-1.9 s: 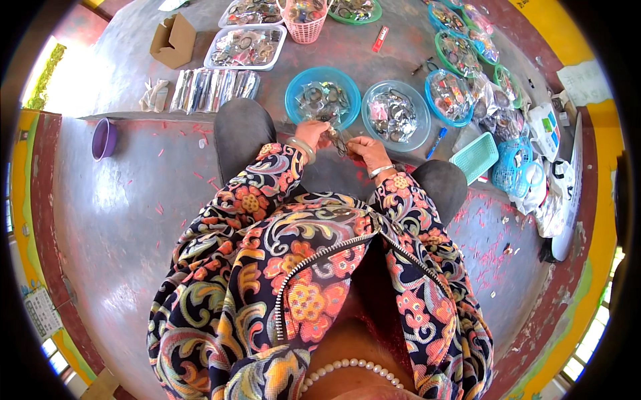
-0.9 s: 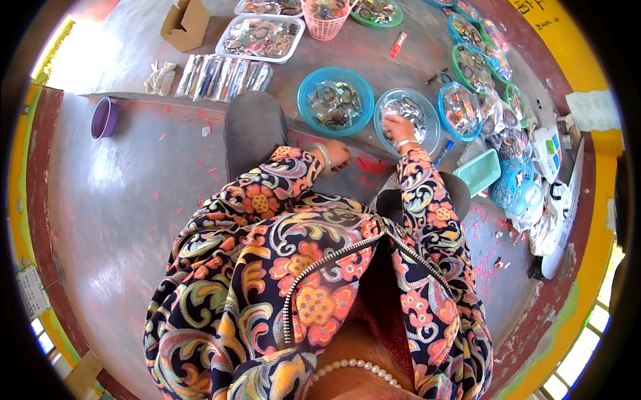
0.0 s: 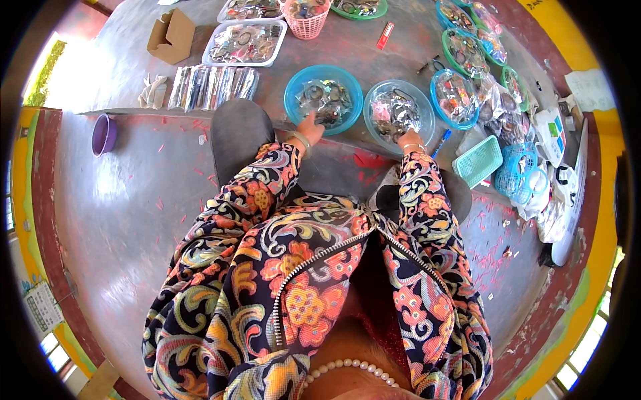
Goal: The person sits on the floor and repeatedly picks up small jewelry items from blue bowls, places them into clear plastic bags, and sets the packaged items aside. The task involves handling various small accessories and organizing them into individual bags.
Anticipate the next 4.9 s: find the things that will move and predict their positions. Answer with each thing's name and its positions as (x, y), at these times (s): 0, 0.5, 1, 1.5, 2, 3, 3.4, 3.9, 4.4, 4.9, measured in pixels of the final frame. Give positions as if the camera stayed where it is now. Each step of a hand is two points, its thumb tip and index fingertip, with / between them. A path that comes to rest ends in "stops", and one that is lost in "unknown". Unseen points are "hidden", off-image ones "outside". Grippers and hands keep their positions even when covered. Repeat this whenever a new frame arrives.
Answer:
clear bag with dark ring accessory: hidden hidden hidden (400, 129) (360, 119) (350, 130) stops
left hand: (322, 126)/(319, 117) (325, 130)/(326, 126) (314, 125)/(314, 116) (328, 123)/(327, 119) (344, 112)/(353, 118) (333, 128)/(343, 128) (337, 135)/(343, 134) (335, 136)/(339, 133) (339, 142)/(342, 138) (341, 140)/(343, 140)
right hand: (400, 136)/(411, 133) (393, 134)/(407, 129) (396, 136)/(401, 130) (398, 128)/(400, 127) (377, 128)/(379, 122) (362, 135)/(359, 134) (367, 133)/(364, 133) (362, 137)/(360, 136) (358, 139)/(355, 137) (356, 139)/(353, 138)

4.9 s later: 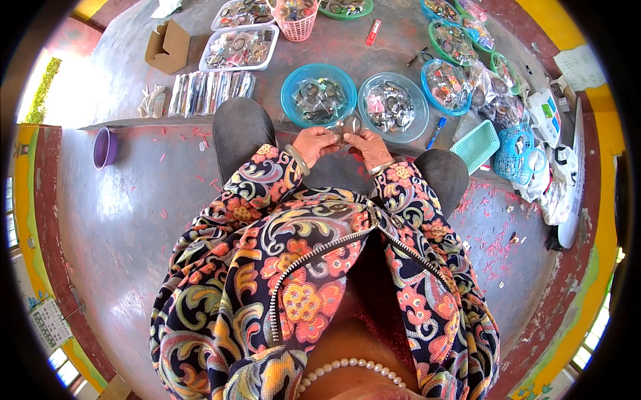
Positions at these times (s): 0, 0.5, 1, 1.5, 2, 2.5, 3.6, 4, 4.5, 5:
clear bag with dark ring accessory: (348, 127) (345, 130) (342, 130) (343, 132) (345, 133) (338, 128) (336, 135) (331, 138) (338, 147) (344, 145)

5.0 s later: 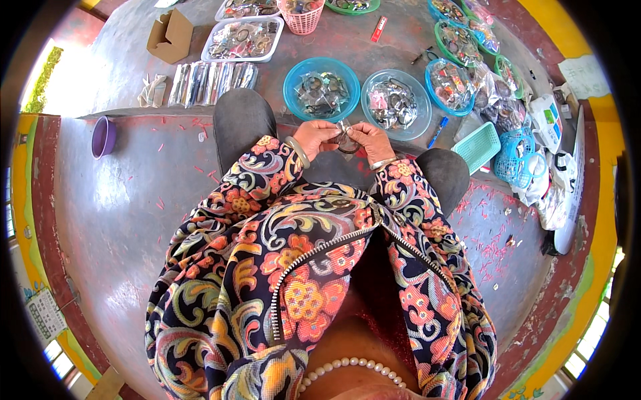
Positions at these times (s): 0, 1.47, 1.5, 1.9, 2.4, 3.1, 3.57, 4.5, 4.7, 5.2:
clear bag with dark ring accessory: (346, 140) (345, 128) (345, 128) (340, 123) (341, 127) (342, 130) (347, 127) (352, 137) stops
left hand: (337, 130)/(339, 129) (334, 130)/(336, 126) (335, 132)/(337, 126) (333, 131)/(336, 124) (339, 137)/(343, 130) (340, 139)/(340, 135) (338, 137)/(340, 135) (341, 142)/(343, 140) stops
right hand: (351, 132)/(349, 131) (356, 129)/(354, 130) (356, 129)/(355, 130) (352, 130)/(351, 131) (349, 137)/(348, 139) (354, 128)/(352, 128) (359, 126)/(357, 126) (361, 124)/(356, 125) stops

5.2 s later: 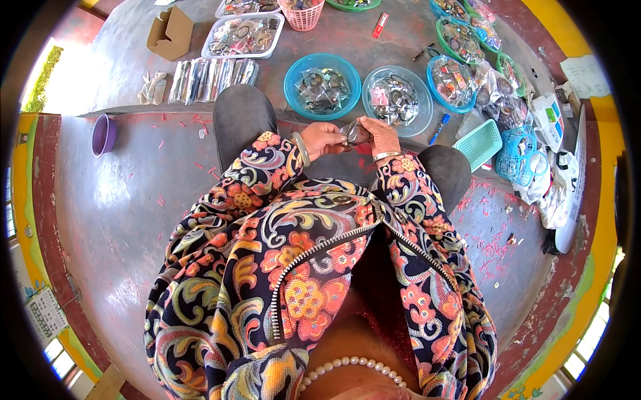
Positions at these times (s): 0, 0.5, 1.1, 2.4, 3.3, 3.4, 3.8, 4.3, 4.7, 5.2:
clear bag with dark ring accessory: hidden hidden hidden hidden hidden hidden (405, 108) (356, 113) (348, 118) (350, 128)
left hand: (343, 136)/(344, 137) (344, 136)/(345, 134) (337, 133)/(337, 132) (336, 142)/(340, 143) (339, 147)/(342, 149) (338, 147)/(340, 149) (338, 144)/(341, 147) (333, 113)/(339, 113) (330, 116)/(336, 117) (334, 119)/(339, 123)
right hand: (365, 120)/(361, 120) (367, 118)/(363, 119) (361, 121)/(360, 121) (421, 97)/(420, 100) (398, 110)/(403, 111) (396, 108)/(402, 110) (403, 99)/(404, 101) (362, 118)/(365, 116) (365, 114)/(362, 115) (367, 113)/(361, 116)

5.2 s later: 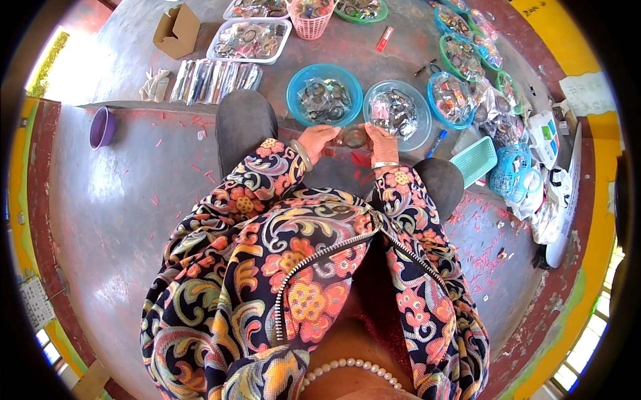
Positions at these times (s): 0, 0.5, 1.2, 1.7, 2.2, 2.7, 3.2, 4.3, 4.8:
clear bag with dark ring accessory: (353, 138) (359, 132) (357, 137) (355, 137) (337, 109) hidden hidden hidden hidden
left hand: (338, 128)/(342, 133) (344, 137)/(345, 142) (341, 132)/(346, 134) (338, 131)/(342, 133) (324, 101)/(327, 103) (313, 94)/(310, 95) (350, 136)/(353, 142) (339, 155)/(339, 160) (337, 132)/(338, 137)
right hand: (370, 124)/(364, 126) (378, 123)/(371, 125) (374, 124)/(367, 127) (374, 125)/(367, 127) (379, 127)/(371, 126) (372, 135)/(365, 136) (397, 126)/(401, 122) (386, 120)/(385, 123) (391, 102)/(391, 102)

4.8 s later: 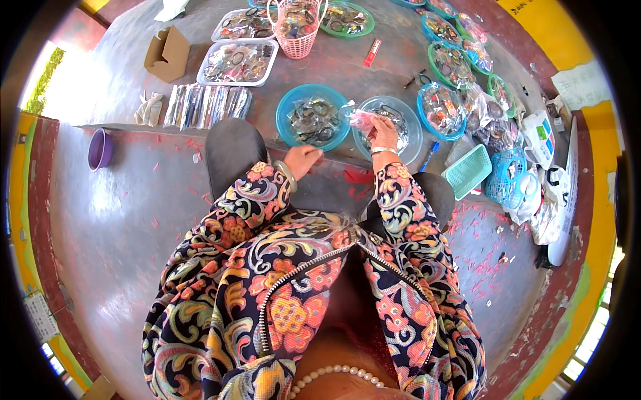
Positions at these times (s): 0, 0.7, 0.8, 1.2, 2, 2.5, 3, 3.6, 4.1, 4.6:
clear bag with pink accessory: (361, 119) (339, 158) (339, 158) (338, 158) (341, 157) (338, 144) (329, 151) (329, 157) (327, 151) (325, 151)
right hand: (373, 117)/(373, 117) (353, 147)/(350, 147) (353, 148)/(350, 147) (351, 148)/(348, 148) (354, 145)/(352, 145) (354, 144)/(351, 146) (343, 152)/(340, 152) (339, 156)/(338, 156) (335, 161)/(336, 160) (335, 162)/(336, 162)

